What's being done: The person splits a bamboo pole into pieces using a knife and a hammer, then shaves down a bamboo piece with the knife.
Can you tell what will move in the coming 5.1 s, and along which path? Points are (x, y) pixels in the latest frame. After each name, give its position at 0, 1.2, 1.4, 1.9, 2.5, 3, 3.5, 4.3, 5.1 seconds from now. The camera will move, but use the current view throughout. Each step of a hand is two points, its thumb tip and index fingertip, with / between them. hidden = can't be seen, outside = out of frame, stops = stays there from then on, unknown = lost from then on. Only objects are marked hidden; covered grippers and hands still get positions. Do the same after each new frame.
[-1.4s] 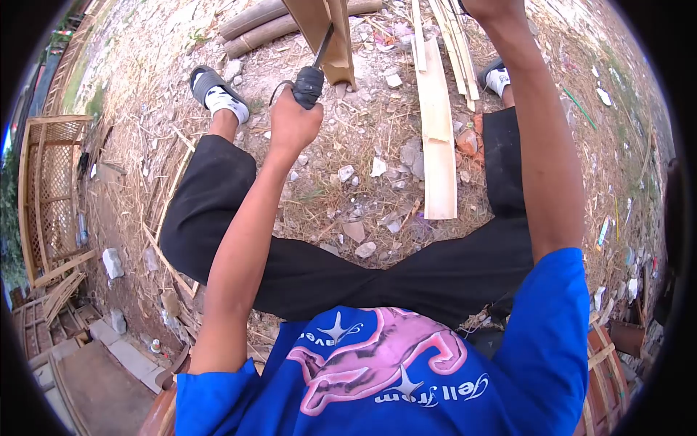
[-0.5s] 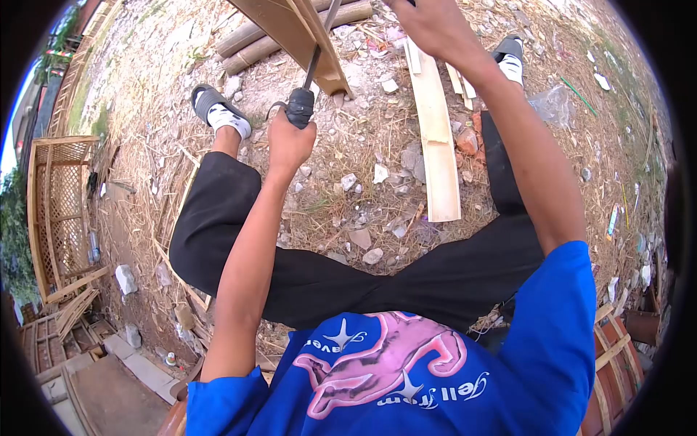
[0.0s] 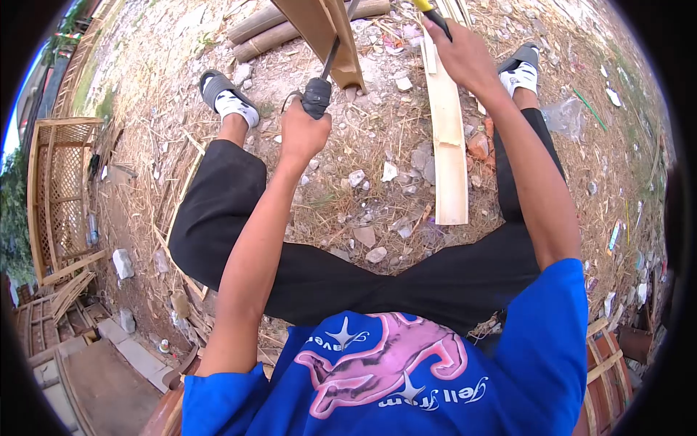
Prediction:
long knife with black wrapped handle: (329, 62) (334, 62) (334, 64) (333, 66) (336, 64) (335, 65) (337, 65) (354, 89) (323, 82)
hammer with yellow and black handle: (429, 11) (478, 34) (400, 39) (399, 40) (401, 42) (394, 34) (390, 51) (385, 72) (450, 75)
wide split bamboo piece: (325, 33) (332, 30) (331, 29) (326, 43) (323, 37) (318, 40) (327, 36) (332, 13) (438, 90)
narrow split bamboo piece: hidden hidden hidden hidden hidden hidden hidden (405, 16) (443, 159)
left hand: (323, 116)/(309, 107) (328, 118)/(315, 111) (329, 120)/(316, 111) (328, 120)/(314, 112) (328, 115)/(316, 104) (330, 116)/(319, 107) (332, 116)/(320, 106) (341, 132)/(331, 123) (283, 113)/(280, 100)
right hand: (427, 24)/(439, 37) outside (415, 55)/(425, 67) (422, 49)/(433, 63) (413, 60)/(422, 70) (418, 49)/(424, 65) outside/(422, 11) (401, 79)/(411, 84) (444, 89)/(436, 105)

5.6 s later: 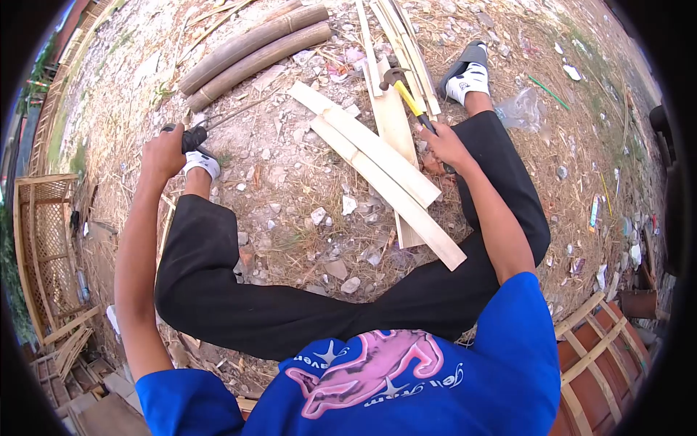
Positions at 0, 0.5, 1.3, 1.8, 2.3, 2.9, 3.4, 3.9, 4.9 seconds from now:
long knife with black wrapped handle: (223, 119) (237, 111) (447, 98) (505, 124) (500, 133) (454, 111) (317, 54) (292, 56) (283, 49)
wide split bamboo piece: (368, 142) (368, 142) (368, 142) (365, 141) (358, 128) (244, 41) (246, 44) (249, 50) (261, 45)
left hand: (176, 150)/(179, 135) (190, 152)/(191, 127) (429, 168)/(411, 136) (415, 200)/(423, 167) (410, 161)/(406, 146) (240, 21)/(225, 17) (261, 46)/(246, 39) (271, 51)/(258, 45) (304, 54)/(293, 52)
right hand: (417, 128)/(423, 138) (432, 127)/(441, 123) (403, 141)/(406, 137) (474, 172)/(474, 174) (470, 184)/(472, 185) (425, 190)/(435, 175) (316, 184)/(316, 150) (304, 173)/(305, 146) (299, 170)/(302, 142)

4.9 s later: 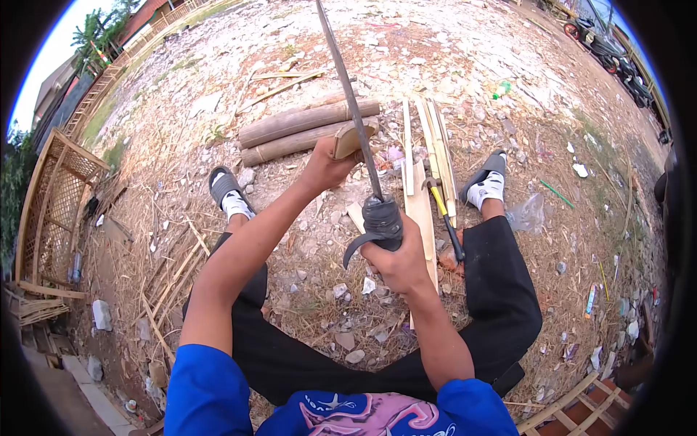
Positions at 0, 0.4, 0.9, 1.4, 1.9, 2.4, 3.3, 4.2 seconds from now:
long knife with black wrapped handle: (367, 153) (367, 152) (364, 156) (371, 145) (382, 149) (358, 159) (384, 144) (380, 117)
wide split bamboo piece: (351, 144) (347, 141) (347, 143) (345, 113) (352, 126) (337, 135) (328, 127) (354, 121)
left hand: (372, 155)/(363, 151) (370, 152)/(362, 149) (372, 152)/(363, 149) (375, 118)/(362, 116) (369, 135)/(364, 133) (358, 141)/(355, 132) (354, 110)/(347, 113) (370, 100)/(368, 104)
right hand: (361, 244)/(364, 224) (360, 243)/(363, 223) (357, 243)/(361, 223) (357, 228)/(361, 204) (368, 213)/(376, 209) (345, 232)/(347, 219) (358, 226)/(363, 211) (365, 172)/(370, 175)

